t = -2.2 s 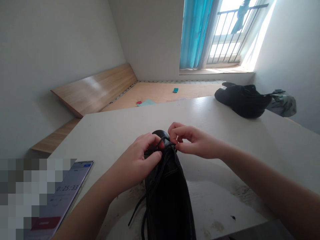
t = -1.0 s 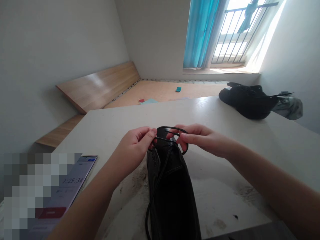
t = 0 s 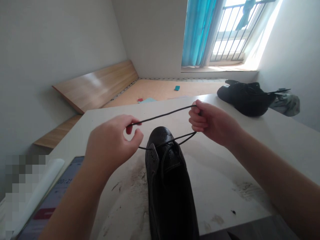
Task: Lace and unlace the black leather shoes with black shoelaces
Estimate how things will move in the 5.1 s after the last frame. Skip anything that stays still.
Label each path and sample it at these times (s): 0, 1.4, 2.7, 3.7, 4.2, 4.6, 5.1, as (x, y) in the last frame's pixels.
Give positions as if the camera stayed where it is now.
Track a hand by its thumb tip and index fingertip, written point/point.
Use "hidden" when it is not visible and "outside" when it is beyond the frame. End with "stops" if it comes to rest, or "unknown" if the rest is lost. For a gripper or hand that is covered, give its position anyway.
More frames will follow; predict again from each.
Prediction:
black leather shoe: (170, 183) (170, 183) (170, 183) (172, 188) (178, 201) (183, 197) (183, 198)
black shoelace: (166, 115) (166, 138) (193, 153) (186, 141) stops
left hand: (141, 131)/(139, 129) (147, 145)/(148, 147) (182, 167)/(202, 132) (158, 160)/(167, 149) (165, 145)/(169, 142) (150, 170)/(162, 147) (146, 175)/(148, 166)
right hand: (192, 101)/(200, 115) (176, 143)/(183, 145) (164, 169)/(162, 158) (183, 132)/(179, 129) (181, 190)/(183, 195) (164, 181)/(151, 171) (167, 189)/(150, 171)

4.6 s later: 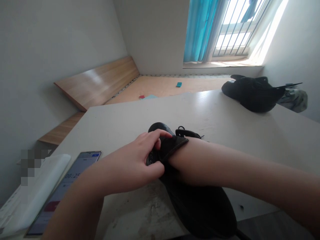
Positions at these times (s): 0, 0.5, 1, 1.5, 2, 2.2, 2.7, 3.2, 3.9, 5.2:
black leather shoe: (190, 192) (190, 193) (190, 194) (189, 194) (188, 191) (188, 190) (194, 185) (195, 193) (195, 185) (193, 182)
black insole: hidden hidden hidden hidden hidden hidden (190, 161) (196, 166) (183, 121) (201, 105)
left hand: (157, 164)/(169, 142) (154, 170)/(156, 161) (155, 168)/(157, 160) (155, 168)/(158, 160) (154, 169)/(157, 157) (156, 166)/(159, 153) (173, 164)/(186, 170) (173, 156)/(188, 146) (180, 135)/(172, 146) (164, 145)/(173, 148)
right hand: (171, 175)/(157, 166) (174, 183)/(157, 166) (175, 175)/(163, 173) (174, 173)/(157, 170) (177, 171)/(183, 172) (186, 167)/(192, 169) (199, 123)/(201, 128) (196, 134)/(183, 134) (200, 150)/(197, 148) (210, 116)/(201, 116)

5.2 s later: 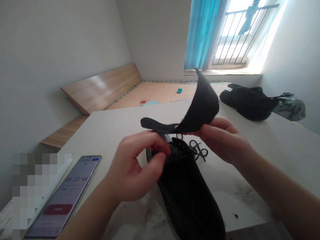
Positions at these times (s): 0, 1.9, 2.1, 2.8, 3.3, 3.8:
black leather shoe: (186, 188) (182, 206) (181, 209) (176, 209) (169, 181) hidden
black shoelace: (196, 149) hidden hidden (182, 174) (168, 172) hidden
black insole: (193, 117) (192, 177) (192, 179) (186, 168) (163, 151) hidden
left hand: (159, 152)/(167, 156) (168, 169)/(179, 179) (166, 166)/(178, 177) (155, 145)/(164, 156) (150, 140)/(161, 152) (147, 147)/(160, 158)

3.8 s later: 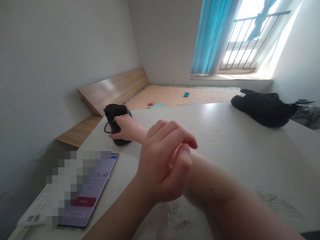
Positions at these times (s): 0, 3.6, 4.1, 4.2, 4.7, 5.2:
black leather shoe: (263, 111) (189, 184) stops
black shoelace: hidden (179, 158) (176, 158) (175, 160) (219, 113) (210, 139)
black insole: hidden (181, 191) (184, 190) (185, 190) (184, 185) (181, 181)
left hand: (182, 146)/(195, 157) (170, 134)/(170, 134) unknown

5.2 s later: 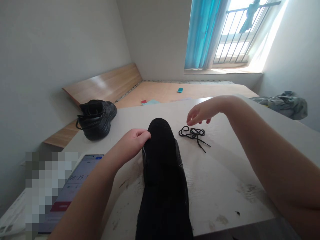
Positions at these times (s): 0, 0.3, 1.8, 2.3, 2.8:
black leather shoe: (169, 179) (169, 179) (169, 179) (169, 179) (167, 187)
black insole: (163, 179) (163, 164) (176, 129) (170, 113) (203, 108)
left hand: (152, 135)/(145, 144) (146, 121)/(149, 129) (139, 116)/(145, 113) (137, 112)/(150, 109) (168, 159)/(159, 147)
right hand: (187, 126)/(189, 125) (167, 109)/(166, 116) (139, 133)/(143, 99) (138, 130)/(144, 99) (147, 105)/(161, 84)

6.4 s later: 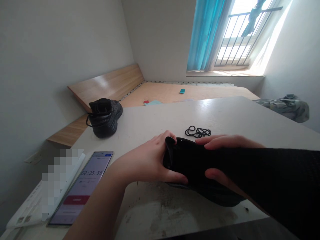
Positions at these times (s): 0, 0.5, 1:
black insole: (240, 170) (238, 175) (237, 178)

